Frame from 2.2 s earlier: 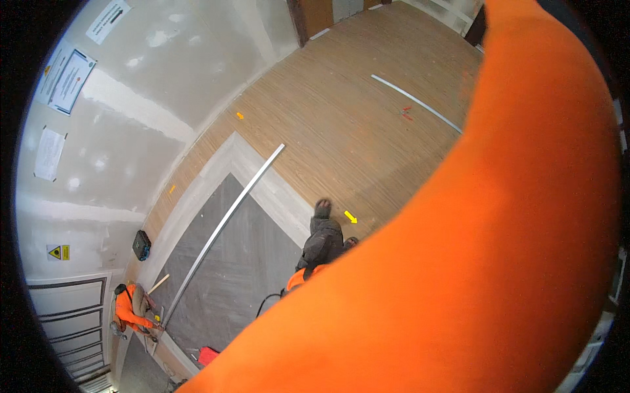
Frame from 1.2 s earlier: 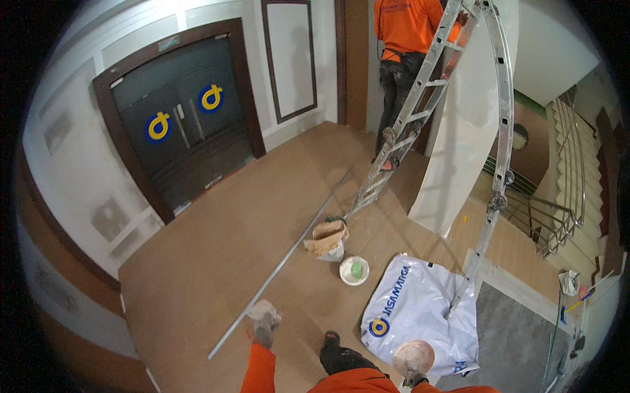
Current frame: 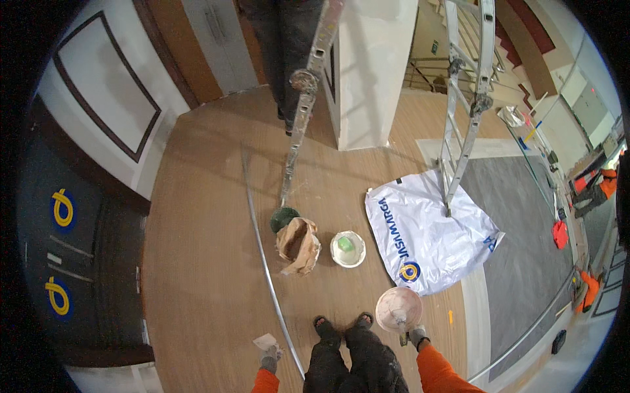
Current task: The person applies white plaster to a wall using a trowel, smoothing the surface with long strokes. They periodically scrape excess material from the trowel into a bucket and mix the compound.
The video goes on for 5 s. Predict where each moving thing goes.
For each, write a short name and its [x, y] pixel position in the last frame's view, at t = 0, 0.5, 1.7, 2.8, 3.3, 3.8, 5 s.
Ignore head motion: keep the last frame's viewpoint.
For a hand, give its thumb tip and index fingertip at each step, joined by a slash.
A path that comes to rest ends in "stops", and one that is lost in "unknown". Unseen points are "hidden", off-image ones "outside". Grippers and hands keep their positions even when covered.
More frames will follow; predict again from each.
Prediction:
pink plastic bowl: [399, 309] [367, 305] [355, 292] stops
white plaster bucket: [348, 249] [348, 249] [348, 249] [348, 249] [351, 249] [354, 267] [360, 269]
green plastic scraper card: [345, 244] [345, 244] [345, 244] [331, 285] stops
plaster-coated red scraper cards: [266, 343] [329, 288] [330, 240] [322, 246] [331, 251] [341, 262] [344, 260]
metal putty knife: [402, 327] [378, 312] [361, 246] [333, 274] [349, 268] [363, 280] [353, 268]
left hand: [275, 344]/[276, 343] [328, 299]/[329, 294] [332, 247]/[332, 242] [324, 251]/[326, 246] [331, 256]/[334, 250] [343, 267]/[346, 264] [343, 263]/[348, 261]
right hand: [404, 327]/[403, 330] [380, 312]/[383, 315] [362, 252]/[366, 251] [338, 274]/[338, 272] [356, 266]/[355, 262] [366, 281]/[366, 276] [356, 274]/[355, 272]

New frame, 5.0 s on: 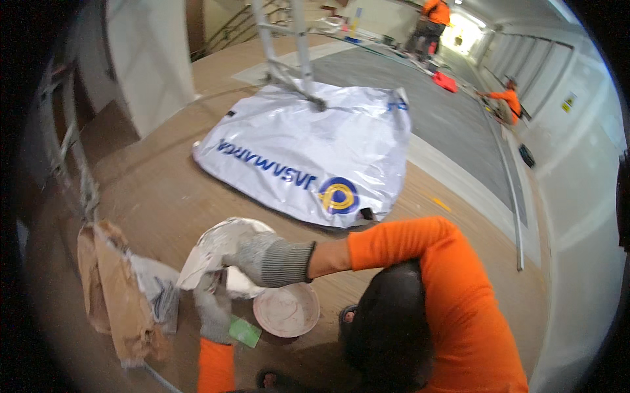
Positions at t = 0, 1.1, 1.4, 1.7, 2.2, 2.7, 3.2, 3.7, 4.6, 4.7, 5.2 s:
plaster-coated red scraper cards: [204, 263] [214, 257] [216, 259] [222, 260] [232, 259] [236, 263] [232, 265] [218, 269] [228, 256] stops
metal putty knife: [222, 261] [233, 258] [232, 259] [239, 257] [251, 252] [248, 253] [250, 227] [256, 237] [258, 244] [256, 241] [254, 235]
left hand: [206, 273]/[214, 260] [227, 263]/[227, 254] [229, 263]/[232, 257] [234, 262]/[238, 254] [242, 262]/[249, 253] [253, 263]/[258, 255] [241, 272]/[244, 259] [224, 275]/[227, 264] [243, 266]/[241, 254] stops
right hand: [239, 268]/[233, 266] [258, 269]/[243, 259] [257, 270]/[247, 260] [257, 269]/[256, 264] [266, 270]/[256, 256] [267, 265]/[254, 251] [263, 229]/[266, 229] [268, 236]/[268, 238] [263, 244]/[275, 254] [264, 241]/[277, 252] [262, 235]/[270, 242]

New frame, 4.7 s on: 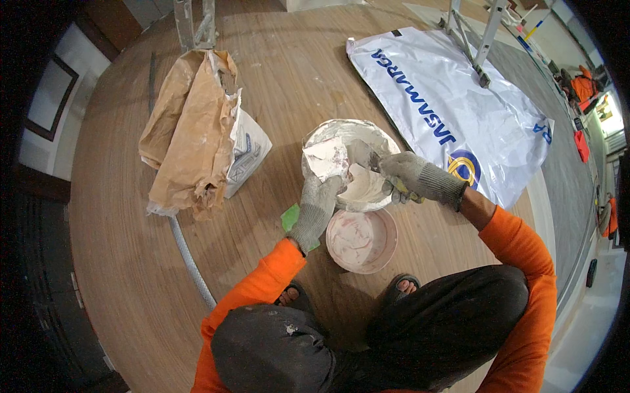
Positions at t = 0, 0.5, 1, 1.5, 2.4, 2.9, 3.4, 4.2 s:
metal putty knife: [373, 161] [374, 153] [349, 164] [344, 167] [344, 166] [345, 160] [346, 154] [350, 149]
right hand: [384, 165]/[387, 183] [385, 158]/[385, 169] [377, 184]/[367, 165] [370, 189]/[363, 168] [357, 188]/[354, 178] [356, 176]/[354, 165] [360, 178]/[358, 168] [361, 171]/[360, 161]

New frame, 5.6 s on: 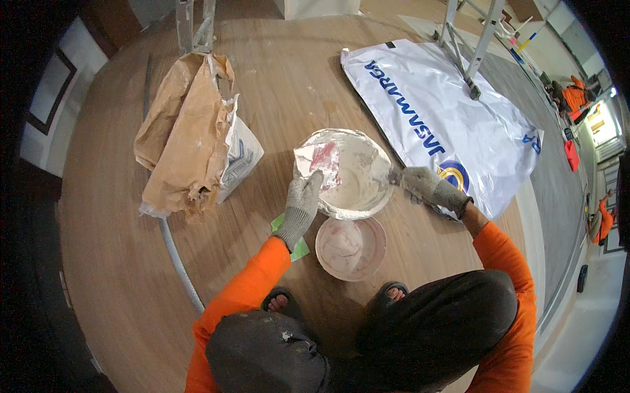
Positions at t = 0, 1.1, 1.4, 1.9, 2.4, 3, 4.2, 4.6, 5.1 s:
plaster-coated red scraper cards: [318, 163] [319, 159] [352, 141] [337, 86] [316, 156] [328, 193] [335, 184] [313, 181] [314, 180]
metal putty knife: [393, 176] [395, 151] [392, 100] [379, 66] [363, 132] [353, 173] [362, 156] [377, 156] [375, 139]
left hand: [318, 175]/[320, 187] [307, 165]/[317, 166] [338, 135]/[346, 140] [298, 114]/[320, 95] [306, 167]/[309, 157] [320, 194]/[320, 180] [321, 188]/[326, 176] [309, 182]/[318, 182] [314, 180]/[318, 179]
right hand: [403, 177]/[400, 187] [416, 167]/[415, 158] [396, 129]/[396, 128] [371, 89]/[378, 106] [365, 158]/[364, 153] [366, 185]/[365, 174] [372, 162]/[373, 166] [381, 149]/[399, 165] [383, 136]/[399, 135]

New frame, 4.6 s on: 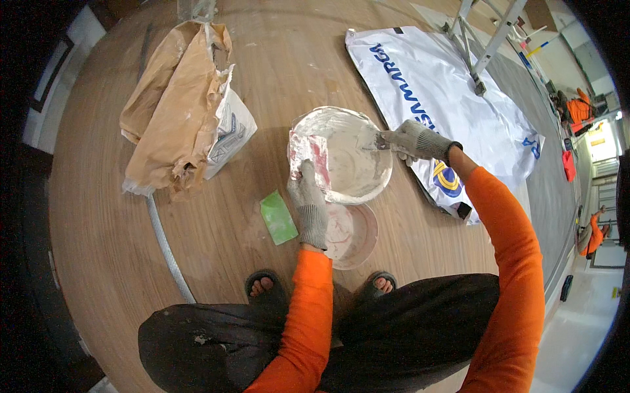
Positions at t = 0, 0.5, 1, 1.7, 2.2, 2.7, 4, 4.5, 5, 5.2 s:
metal putty knife: [379, 141] [378, 123] [352, 138] [327, 150] [327, 151] [326, 155] [343, 161] [367, 125] [366, 196] [379, 197]
left hand: [306, 162]/[315, 162] [311, 160]/[315, 159] [292, 163]/[303, 150] [298, 166]/[317, 158] [330, 165]/[321, 159] [334, 169]/[323, 159] [298, 157]/[310, 141] [287, 164]/[296, 148] [293, 159]/[301, 147] [293, 158]/[300, 146]
right hand: [384, 134]/[401, 152] [387, 121]/[404, 122] [374, 154]/[359, 128] [356, 174]/[341, 155] [356, 176]/[342, 154] [353, 171]/[342, 152] [365, 172]/[365, 160] [381, 132]/[377, 150] [384, 190]/[387, 209] [392, 195]/[399, 211]

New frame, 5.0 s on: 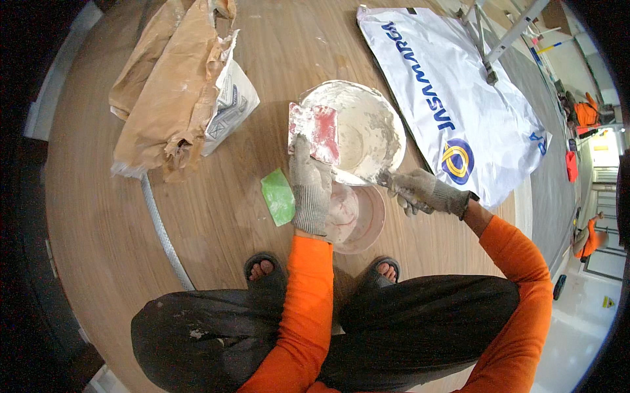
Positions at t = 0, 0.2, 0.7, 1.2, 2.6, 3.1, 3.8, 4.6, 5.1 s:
plaster-coated red scraper cards: [314, 133] [314, 133] [315, 135] [377, 136] [326, 128] [306, 124] [392, 138] [390, 121] [303, 119]
metal putty knife: [377, 179] [389, 181] [392, 113] [366, 111] [360, 110] [380, 103] [379, 99] [400, 143] [389, 97]
left hand: [300, 135]/[309, 122] [301, 134]/[308, 121] [301, 138]/[308, 123] [379, 148]/[370, 117] [320, 131]/[320, 113] [297, 133]/[304, 123] [391, 150]/[387, 119] [376, 125]/[375, 99] [298, 127]/[309, 128]
right hand: [397, 174]/[398, 194] [404, 179]/[408, 197] [419, 130]/[407, 126] [391, 121]/[379, 122] [397, 137]/[385, 107] [404, 128]/[390, 114] [403, 115]/[392, 135] [406, 125]/[390, 147] [404, 118]/[395, 111]

